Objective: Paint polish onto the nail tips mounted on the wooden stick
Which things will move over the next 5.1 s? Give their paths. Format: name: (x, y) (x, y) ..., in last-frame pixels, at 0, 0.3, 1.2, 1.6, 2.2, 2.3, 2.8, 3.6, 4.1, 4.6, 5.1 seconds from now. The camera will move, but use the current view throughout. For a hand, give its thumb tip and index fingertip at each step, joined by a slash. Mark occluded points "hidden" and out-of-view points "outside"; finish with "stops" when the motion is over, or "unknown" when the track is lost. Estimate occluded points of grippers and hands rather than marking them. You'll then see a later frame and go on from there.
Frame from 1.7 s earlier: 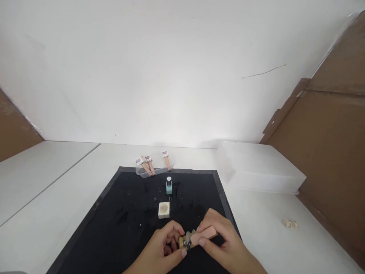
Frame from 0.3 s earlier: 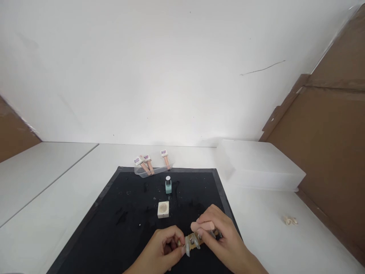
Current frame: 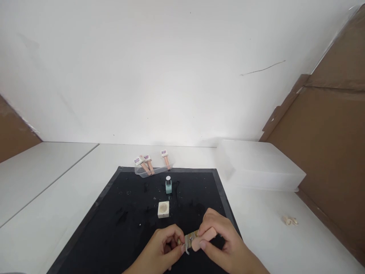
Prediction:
wooden stick with clear nail tips: (196, 237) (196, 240) (196, 240) (196, 238) (197, 268) (197, 270) (196, 269) (196, 268) (196, 269) (197, 270) (197, 273)
pink polish brush cap: (204, 238) (201, 234) (201, 232) (210, 220) (209, 236) (208, 238) (206, 242) (206, 242) (206, 244) (210, 242) (208, 239)
left hand: (190, 247)/(184, 249) (190, 246)/(185, 248) (190, 248)/(184, 248) (189, 244)/(182, 245) (185, 246)/(180, 244) (185, 247)/(180, 245) (184, 246)/(180, 246) (182, 245)/(180, 243) (182, 248)/(181, 246) stops
right hand: (200, 236)/(200, 244) (198, 235)/(198, 242) (199, 234)/(197, 235) (207, 218)/(206, 220) (213, 241)/(205, 239) (211, 243)/(203, 242) (205, 243)/(205, 255) (206, 244)/(205, 253) (206, 244)/(205, 254) (208, 242)/(206, 250) (208, 237)/(207, 247)

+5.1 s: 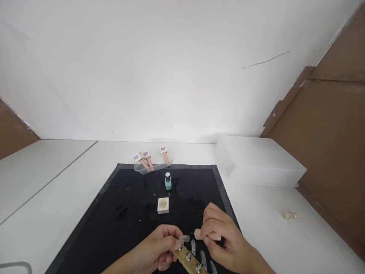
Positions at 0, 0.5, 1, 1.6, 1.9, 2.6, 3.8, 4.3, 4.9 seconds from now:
wooden stick with clear nail tips: (196, 267) (195, 268) (195, 268) (194, 268) (194, 268) (198, 265) (202, 264) (202, 264) (201, 256)
pink polish brush cap: (207, 235) (207, 236) (207, 231) (206, 239) (206, 239) (213, 222) (211, 232) (209, 232) (210, 217)
left hand: (182, 244)/(182, 244) (182, 244)/(181, 244) (183, 243)/(182, 243) (183, 244)/(182, 244) (181, 245)/(181, 244) (188, 246)/(187, 250) (191, 261)/(184, 259) (190, 267)/(183, 262) (187, 248)/(189, 240)
right hand: (207, 233)/(206, 243) (207, 235)/(205, 246) (206, 230)/(206, 242) (205, 233)/(204, 245) (204, 234)/(204, 244) (211, 213)/(209, 224) (208, 229)/(208, 240) (205, 232)/(205, 240) (209, 210)/(207, 220)

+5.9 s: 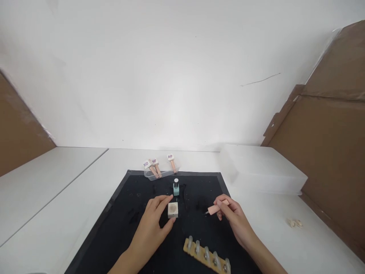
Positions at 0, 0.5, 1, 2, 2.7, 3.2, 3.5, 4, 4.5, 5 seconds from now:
pink polish brush cap: (218, 206) (217, 211) (206, 228) (194, 230) (197, 227) (206, 219) (209, 215) (215, 210) (219, 212) (220, 215)
white square polish bottle: (173, 210) (168, 203) (171, 203) (174, 207) (174, 209) (175, 207) (174, 211) stops
left hand: (174, 216)/(176, 200) (169, 199)/(172, 199) (166, 199)/(174, 206) (169, 204)/(177, 208) (169, 205)/(177, 199) (171, 203)/(179, 202) (176, 216)/(177, 207) (174, 220)/(174, 210) (168, 218)/(172, 208) (189, 253)/(193, 232)
right hand: (217, 198)/(215, 207) (216, 204)/(213, 211) (207, 231)/(196, 220) (195, 234)/(185, 221) (197, 230)/(188, 223) (206, 211)/(199, 219) (210, 205)/(203, 217) (216, 202)/(208, 209) (215, 207)/(215, 216) (215, 208)/(212, 214)

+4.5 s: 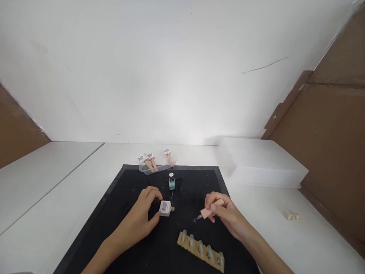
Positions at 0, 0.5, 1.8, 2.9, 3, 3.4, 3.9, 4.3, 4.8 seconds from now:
pink polish brush cap: (212, 209) (213, 211) (207, 215) (208, 213) (209, 218) (209, 214) (211, 215) (210, 217) (210, 223)
left hand: (160, 213)/(164, 203) (181, 249)/(186, 227) (188, 253)/(193, 240) (192, 246)/(192, 241) (192, 247)/(193, 240) (192, 247)/(193, 241) (192, 249)/(194, 241) (194, 251)/(195, 241) (191, 238)/(191, 236)
right hand: (208, 203)/(208, 212) (208, 204)/(206, 210) (200, 211)/(204, 219) (203, 209)/(204, 219) (202, 213)/(205, 224) (203, 211)/(206, 221) (205, 212)/(207, 223) (204, 214)/(207, 225) (205, 221)/(202, 227)

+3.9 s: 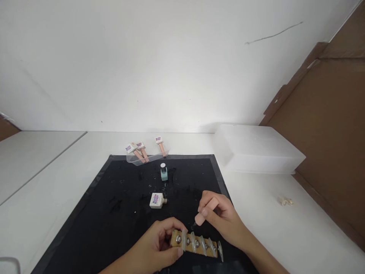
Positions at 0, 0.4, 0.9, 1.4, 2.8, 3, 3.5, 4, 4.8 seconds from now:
wooden stick with clear nail tips: (196, 244) (196, 244) (196, 246) (196, 250) (196, 254) (195, 254) (194, 256) (194, 259) (184, 264)
pink polish brush cap: (206, 211) (205, 213) (205, 221) (207, 217) (203, 211) (206, 210) (205, 205) (205, 204) (203, 226)
left hand: (185, 248)/(186, 237) (187, 250)/(187, 237) (183, 234)/(184, 231) (183, 237)/(184, 233) (181, 235)/(180, 235) (180, 235)/(181, 234) (180, 236)/(181, 234) (179, 239)/(178, 238) (175, 244)/(180, 239)
right hand: (199, 209)/(202, 220) (198, 211)/(201, 223) (199, 220)/(196, 225) (202, 213)/(199, 220) (196, 208)/(196, 216) (201, 206)/(199, 214) (198, 200)/(199, 209) (199, 198)/(198, 205) (198, 231)/(194, 233)

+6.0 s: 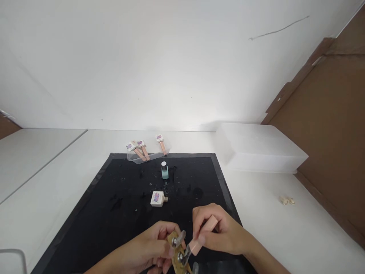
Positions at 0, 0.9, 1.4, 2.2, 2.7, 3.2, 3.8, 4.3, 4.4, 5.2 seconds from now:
wooden stick with clear nail tips: (184, 270) (183, 273) (182, 272) (180, 270) (178, 267) (176, 266) (176, 265) stops
pink polish brush cap: (203, 234) (206, 219) (205, 225) (206, 217) (205, 223) (208, 220) (206, 229) (205, 228) (206, 220) (205, 224)
left hand: (177, 254)/(179, 246) (178, 256)/(178, 248) (177, 256)/(177, 249) (175, 254)/(175, 247) (171, 248)/(175, 240) (170, 248)/(174, 239) (169, 248)/(174, 241) (170, 249)/(175, 242) (171, 248)/(175, 242) (170, 253)/(175, 243)
right hand: (196, 235)/(197, 240) (195, 215)/(200, 225) (195, 221)/(199, 229) (195, 213)/(200, 223) (195, 222)/(198, 233) (197, 220)/(202, 230) (198, 231)/(198, 236) (196, 226)/(198, 233) (195, 218)/(200, 229) (199, 226)/(196, 228)

